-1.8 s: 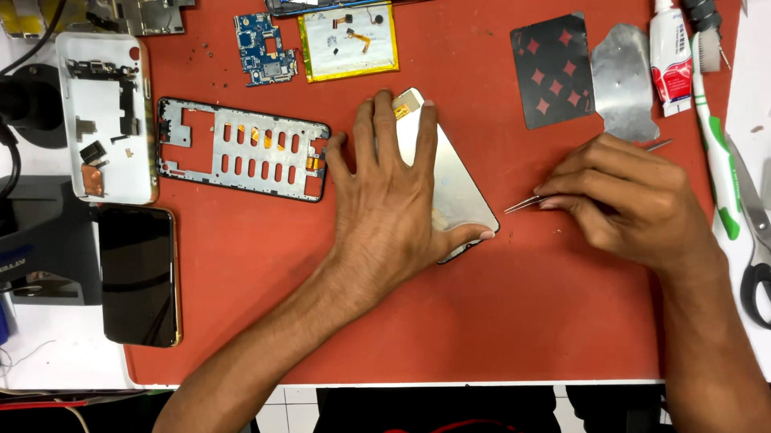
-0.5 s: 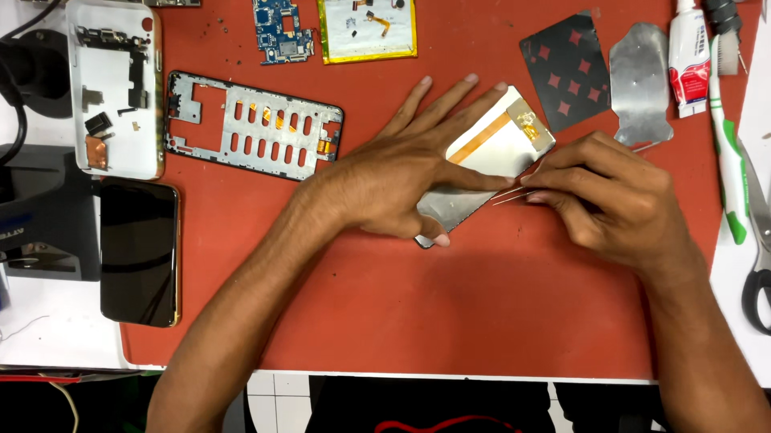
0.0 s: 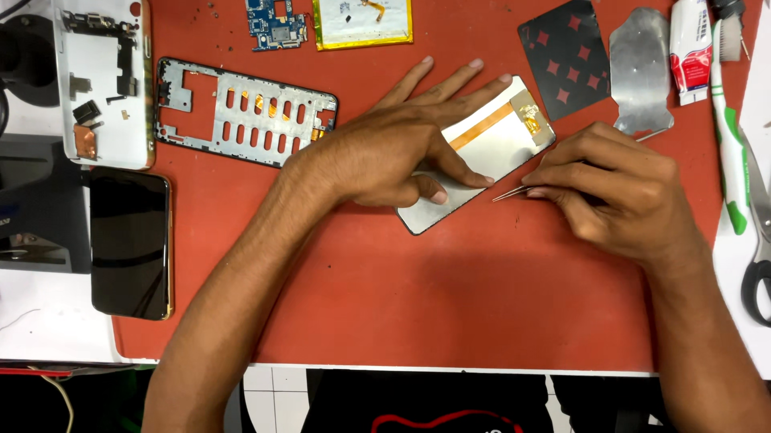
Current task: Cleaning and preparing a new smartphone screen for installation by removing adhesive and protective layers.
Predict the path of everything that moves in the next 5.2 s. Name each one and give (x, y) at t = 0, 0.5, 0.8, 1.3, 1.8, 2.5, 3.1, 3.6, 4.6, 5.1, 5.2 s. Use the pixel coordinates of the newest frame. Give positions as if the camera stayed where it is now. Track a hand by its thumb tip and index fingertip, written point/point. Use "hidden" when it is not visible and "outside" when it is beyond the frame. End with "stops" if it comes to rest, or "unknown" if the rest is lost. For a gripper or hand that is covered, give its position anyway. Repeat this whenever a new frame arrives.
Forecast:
metal tweezers: (578, 166) (599, 152) (598, 148) (573, 155) (560, 163) (582, 150) (541, 174) (555, 175) (541, 171) (557, 172) (556, 173)
left hand: (432, 198)/(488, 184) (472, 191)/(495, 175) (475, 187)/(497, 177) (474, 185)/(491, 179) (474, 185)/(496, 177) (470, 185)/(491, 180) (474, 182)/(508, 173) (473, 180)/(509, 172) (475, 183)/(504, 172) (475, 183)/(510, 172) (477, 186)/(512, 172)
right hand: (542, 169)/(531, 184) (572, 146)/(545, 167) (576, 141)/(540, 167) (551, 150)/(522, 176) (531, 165)/(505, 187) (555, 154)/(520, 180) (506, 178)/(489, 201) (526, 176)/(502, 200) (491, 185)/(498, 202) (524, 169)/(505, 196) (521, 171)/(502, 196)

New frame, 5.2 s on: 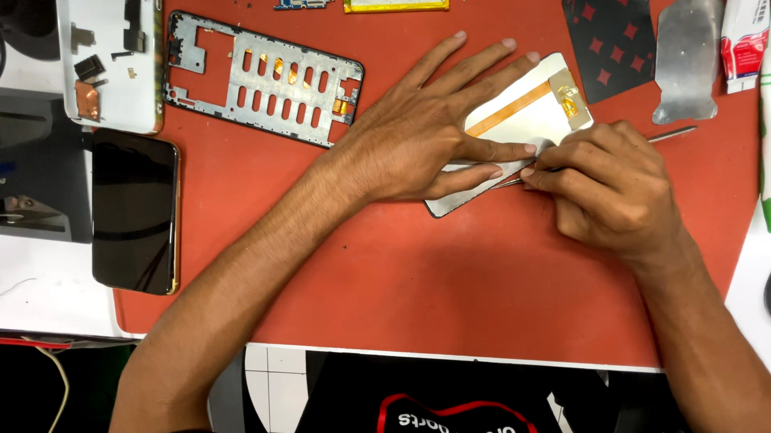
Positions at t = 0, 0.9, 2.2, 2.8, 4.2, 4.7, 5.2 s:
metal tweezers: (593, 159) (580, 167) (572, 194) (576, 176) (554, 175) (543, 184) (550, 190)
right hand: (554, 155)/(531, 181) (553, 165)/(526, 190) (558, 183)/(527, 209) (535, 166)/(523, 191) (495, 184)/(506, 206) (484, 190)/(500, 212) (505, 189)/(499, 212)

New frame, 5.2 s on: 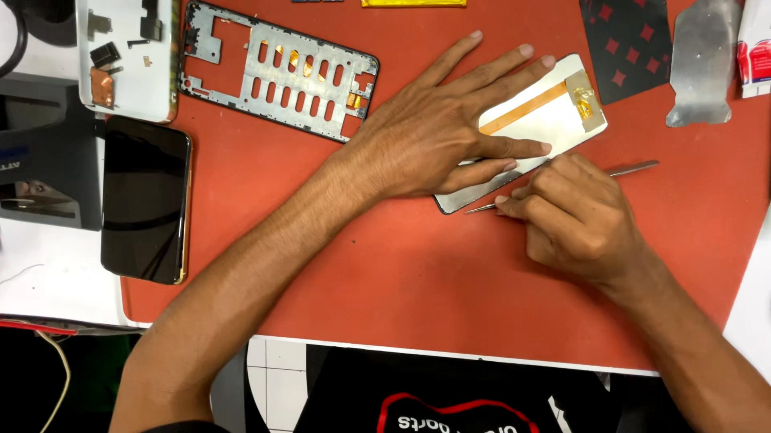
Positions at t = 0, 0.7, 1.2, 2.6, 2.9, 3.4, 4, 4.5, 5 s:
metal tweezers: (561, 188) (549, 190) (577, 176) (565, 174) (559, 177) (585, 163) (565, 154) (578, 147) (573, 146)
left hand: (514, 160)/(548, 149) (520, 161)/(562, 147) (523, 163)/(563, 146) (450, 195)/(523, 153) (448, 196)/(519, 152) (504, 172)/(510, 163) (465, 117)/(484, 124) outside/(358, 11) unknown
right hand: (516, 185)/(509, 208) (492, 192)/(504, 211) (529, 173)/(525, 197) (528, 172)/(512, 193) (525, 173)/(511, 194) (542, 152)/(534, 154) (546, 135)/(538, 128) (571, 128)/(563, 125) (568, 131)/(561, 124)

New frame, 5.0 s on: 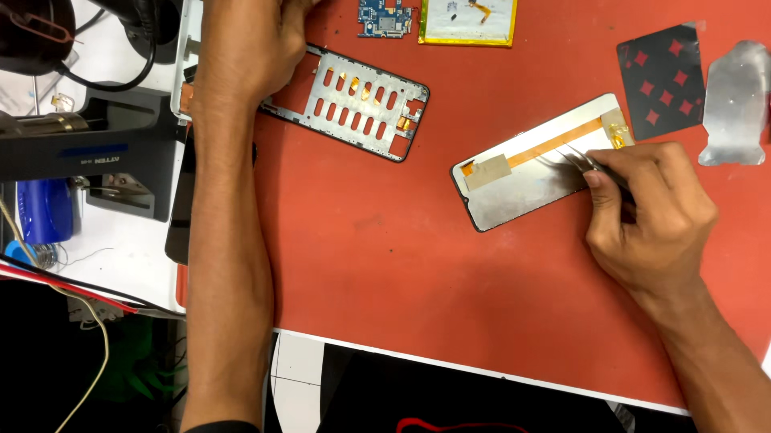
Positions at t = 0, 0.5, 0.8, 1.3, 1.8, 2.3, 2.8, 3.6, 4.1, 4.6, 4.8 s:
metal tweezers: (608, 178) (616, 193) (579, 238) (563, 251) (559, 254) (550, 253) (566, 245) (587, 226) (613, 198) (625, 188) (615, 198)
right hand: (605, 164)/(598, 157) (597, 172)/(591, 164) (527, 233)/(534, 232) (523, 236)/(531, 248) (526, 243)/(520, 238) (517, 247)/(506, 236) (526, 228)/(531, 232) (569, 204)/(561, 197) (596, 182)/(590, 173) (585, 172)/(592, 169) (604, 189)/(563, 211)

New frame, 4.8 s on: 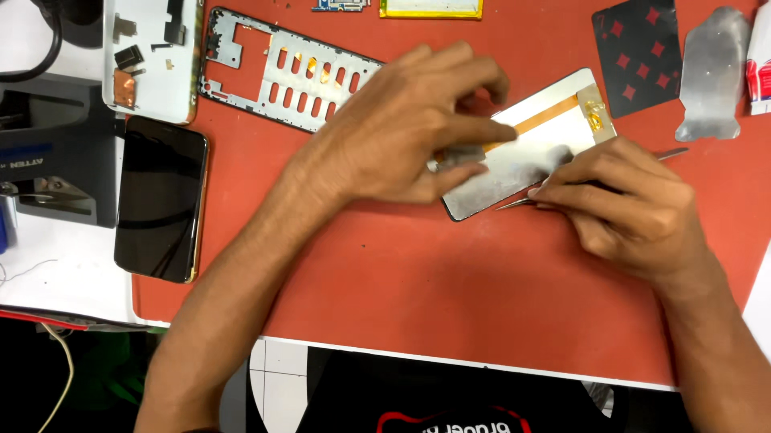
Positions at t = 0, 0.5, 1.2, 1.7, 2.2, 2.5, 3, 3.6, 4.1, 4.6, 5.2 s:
smartphone screen with silver back and orange flex cable: (522, 144) (523, 143) (523, 141) (523, 142) (523, 141) (522, 142) (524, 141) (524, 141) (524, 141) (524, 143) (497, 147)
metal tweezers: (590, 180) (572, 189) (574, 179) (570, 180) (579, 182) (579, 190) (581, 183) (577, 183) (567, 200) (631, 179) (689, 136)
left hand: (485, 148)/(504, 120) (464, 198)/(484, 185) (461, 202)/(486, 183) (462, 202)/(486, 186) (462, 203)/(489, 185) (461, 203)/(483, 186) (460, 202)/(486, 188) (461, 205)/(485, 187) (461, 203)/(483, 186) (471, 200)/(493, 179) (461, 190)/(524, 137)
right hand: (579, 171)/(538, 196) (548, 184)/(515, 202) (538, 195)/(512, 205) (548, 185)/(510, 202) (526, 201)/(511, 201) (526, 203)/(506, 205) (551, 188)/(517, 204) (543, 204)/(511, 203) (516, 209)/(496, 209) (597, 163)/(587, 179) (674, 112)/(679, 109)

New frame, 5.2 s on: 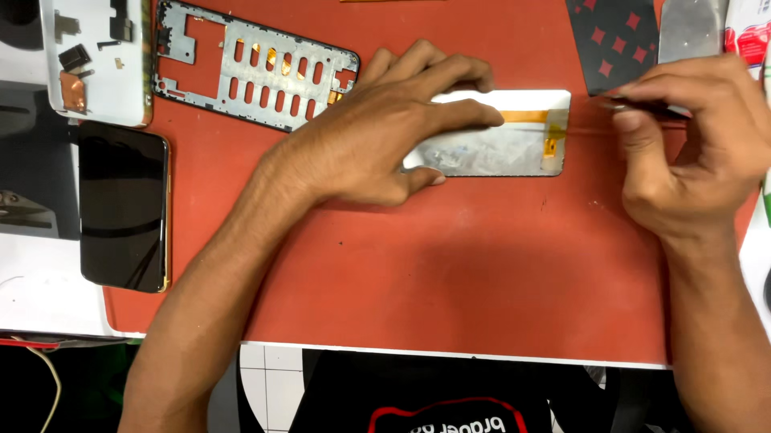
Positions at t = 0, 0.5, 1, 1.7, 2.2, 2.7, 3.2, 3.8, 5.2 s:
metal tweezers: (665, 112) (618, 138) (649, 174) (650, 172) (647, 175) (648, 176) (643, 179) (645, 178) (634, 187)
left hand: (436, 180)/(496, 121) (480, 185)/(502, 113) (497, 159)/(544, 151) (491, 164)/(535, 155) (493, 164)/(537, 157) (494, 163)/(534, 156) (495, 163)/(534, 155) (492, 164)/(534, 154) (501, 159)/(546, 157)
right hand: (649, 87)/(654, 84) (591, 134)/(573, 153) (594, 181)/(600, 174) (586, 173)/(600, 173) (580, 177)/(601, 180) (585, 171)/(604, 177) (580, 173)/(598, 186) (580, 173)/(598, 181) (587, 194)/(584, 184)

